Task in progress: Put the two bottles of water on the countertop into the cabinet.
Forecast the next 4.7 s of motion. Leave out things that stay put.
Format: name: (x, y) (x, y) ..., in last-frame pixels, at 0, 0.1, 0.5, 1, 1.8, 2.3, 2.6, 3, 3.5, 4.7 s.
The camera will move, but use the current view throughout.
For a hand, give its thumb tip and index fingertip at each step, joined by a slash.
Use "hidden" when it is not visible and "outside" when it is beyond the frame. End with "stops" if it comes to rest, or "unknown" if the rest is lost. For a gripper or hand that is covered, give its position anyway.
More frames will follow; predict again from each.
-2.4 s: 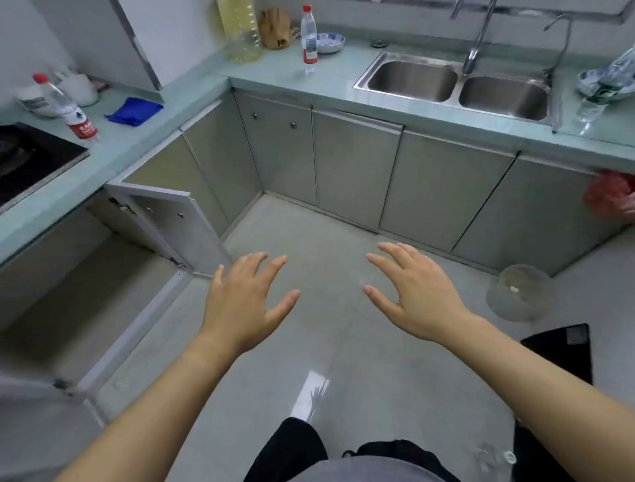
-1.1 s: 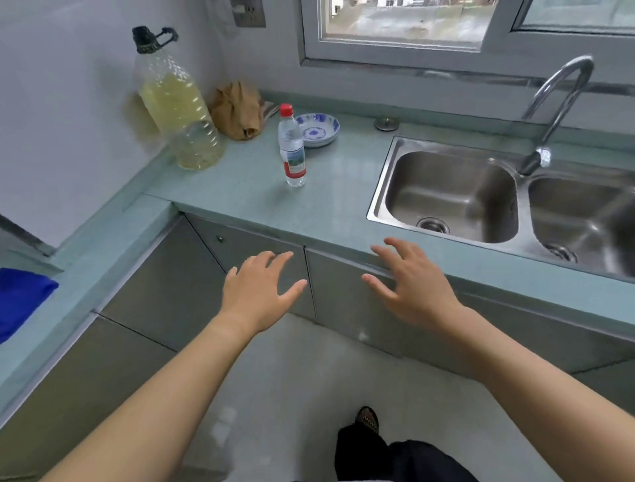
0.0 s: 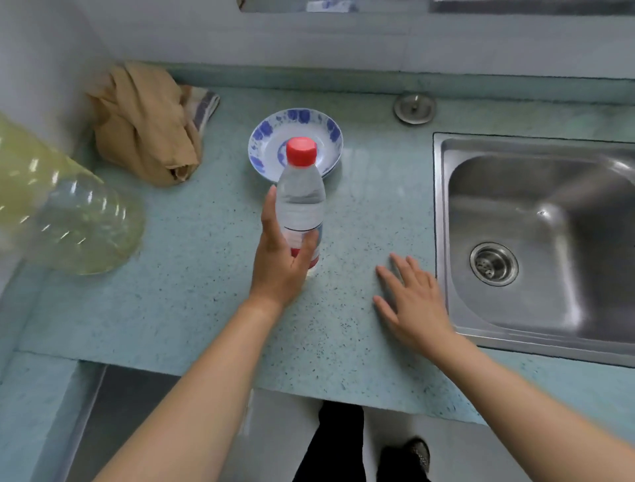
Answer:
red-capped water bottle: (301, 211) (317, 188) (334, 230) (558, 313) outside outside outside outside outside hidden
left hand: (318, 227)/(277, 183) (330, 207)/(295, 165) (345, 222)/(328, 180) (606, 314)/(596, 243) outside outside outside outside outside unknown
right hand: (375, 294)/(379, 260) (377, 291)/(380, 258) (387, 292)/(391, 264) outside outside outside outside outside outside outside

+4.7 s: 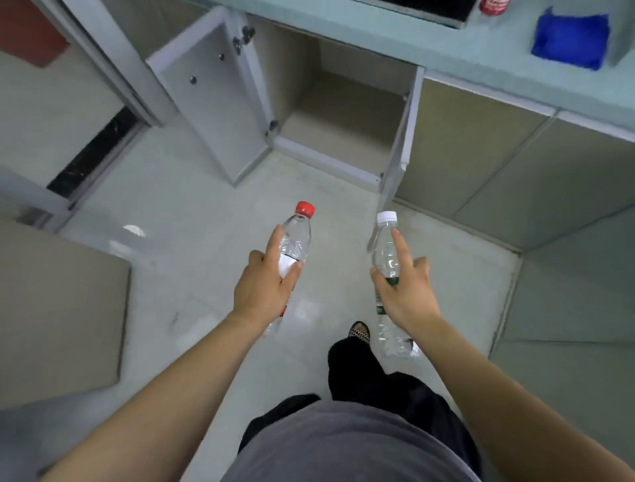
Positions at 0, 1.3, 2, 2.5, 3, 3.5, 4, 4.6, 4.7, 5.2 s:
red-capped water bottle: (290, 260) (239, 59) (272, 107) (296, 117) (301, 103) (299, 109) stops
green-label water bottle with white cap: (391, 283) (299, 69) (305, 119) (318, 130) (321, 129) (315, 117) (312, 112) stops
left hand: (297, 259)/(275, 221) (244, 55)/(233, 35) (277, 105)/(275, 89) (299, 117)/(294, 102) (304, 104)/(297, 90) (301, 117)/(291, 102) (295, 135)/(295, 134) (295, 134)/(295, 130) (295, 136)/(295, 130) (292, 125)/(293, 119)
right hand: (377, 266)/(396, 226) (290, 57)/(302, 33) (301, 112)/(308, 93) (315, 128)/(321, 112) (318, 133)/(323, 118) (311, 120)/(317, 104) (307, 117)/(317, 102) (308, 117)/(319, 103) (308, 118)/(319, 105) (304, 127)/(313, 121)

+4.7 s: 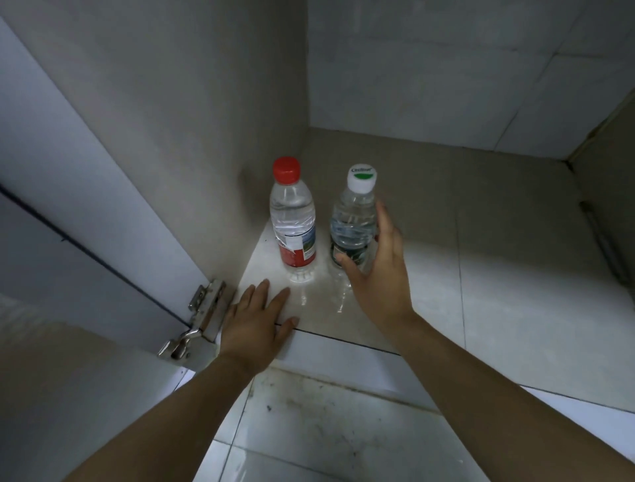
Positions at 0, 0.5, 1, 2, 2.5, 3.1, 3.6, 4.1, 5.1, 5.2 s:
left hand: (297, 318)/(285, 283) (323, 358)/(303, 287) unknown
right hand: (340, 253)/(380, 203) (403, 346)/(419, 287) unknown

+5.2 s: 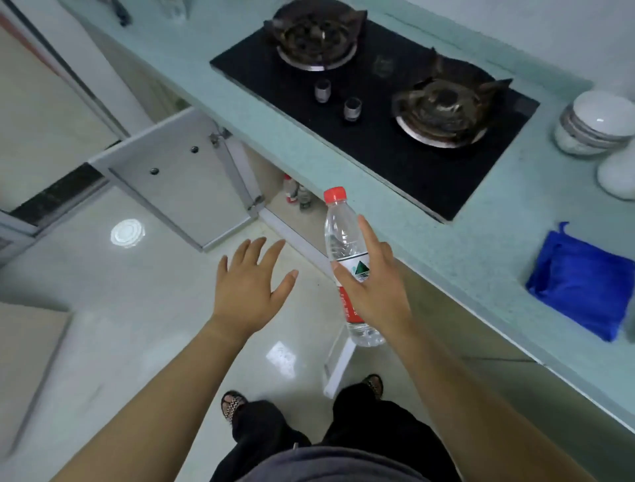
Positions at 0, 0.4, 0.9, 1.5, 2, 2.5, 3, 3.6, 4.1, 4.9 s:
red-capped water bottle: (351, 266) (164, 269) (132, 179) (117, 70) (90, 28) (121, 15) (148, 11) (161, 22) (141, 36) outside
green-label water bottle with white cap: (174, 10) (174, 10) (174, 10) (174, 10) (174, 10) (174, 10) outside (217, 30) (195, 44) (75, 191)
left hand: (293, 270)/(279, 244) (81, 286)/(87, 258) (67, 181)/(68, 162) (65, 58)/(68, 46) (72, 12)/(88, 2) outside outside (189, 2)/outside (168, 9)/outside outside/(23, 144)
right hand: (334, 260)/(364, 211) (131, 263)/(158, 214) (106, 163)/(132, 132) (98, 50)/(121, 25) (79, 8)/outside outside outside (162, 7)/(182, 1) (143, 19)/(163, 16) outside

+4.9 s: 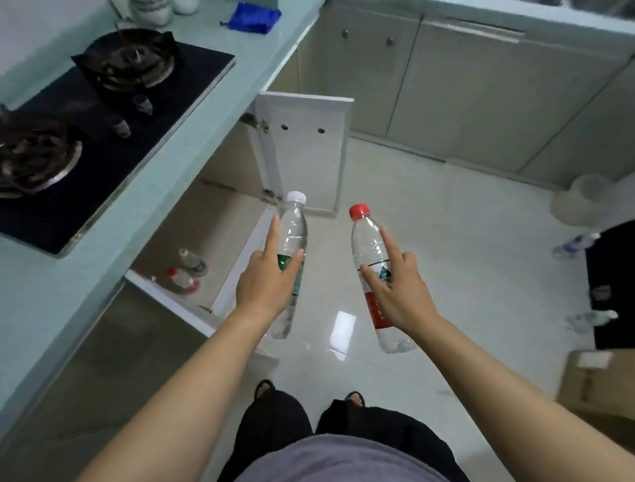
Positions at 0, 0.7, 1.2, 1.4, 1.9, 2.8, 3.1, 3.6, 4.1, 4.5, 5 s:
red-capped water bottle: (379, 278) (363, 154) (275, 122) (265, 137) (255, 195) (225, 238) (207, 236) (214, 236) stops
green-label water bottle with white cap: (289, 263) (302, 163) (232, 161) (232, 175) (227, 225) (223, 262) (221, 263) (221, 255) (214, 244) (215, 250) (220, 248)
left hand: (300, 248)/(274, 211) (313, 149)/(293, 123) (237, 149)/(206, 135) (233, 167)/(203, 159) (230, 220)/(206, 215) (223, 260)/(204, 257) (221, 261)/(202, 260) (221, 255)/(202, 254) (221, 247)/(202, 244) (220, 250)/(201, 254) (226, 252)/(204, 255)
right hand: (364, 262)/(383, 222) (351, 147)/(361, 112) (262, 122)/(251, 96) (256, 140)/(238, 121) (249, 199)/(231, 186) (223, 240)/(211, 230) (210, 240)/(200, 226) (218, 240)/(208, 226) (245, 246)/(233, 239) stops

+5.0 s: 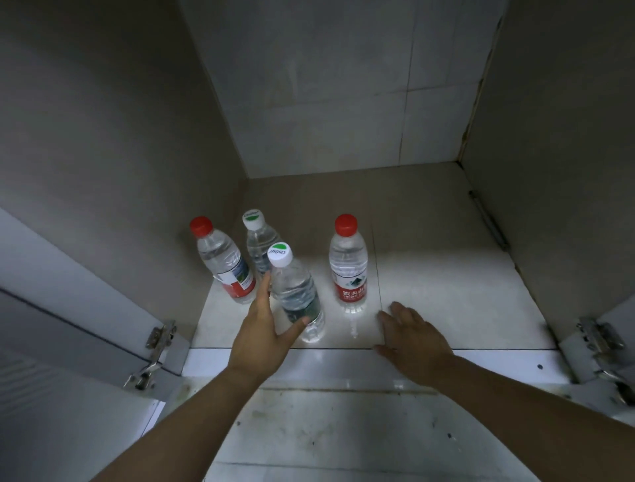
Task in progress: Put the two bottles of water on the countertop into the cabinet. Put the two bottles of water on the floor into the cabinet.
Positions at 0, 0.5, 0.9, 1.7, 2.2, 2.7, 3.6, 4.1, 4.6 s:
green-label water bottle with white cap: (297, 295) (287, 280) (287, 280) hidden hidden hidden hidden hidden hidden
left hand: (311, 317)/(273, 267) (243, 351)/(226, 285) unknown
right hand: (374, 344)/(379, 310) (362, 336)/(379, 279) unknown

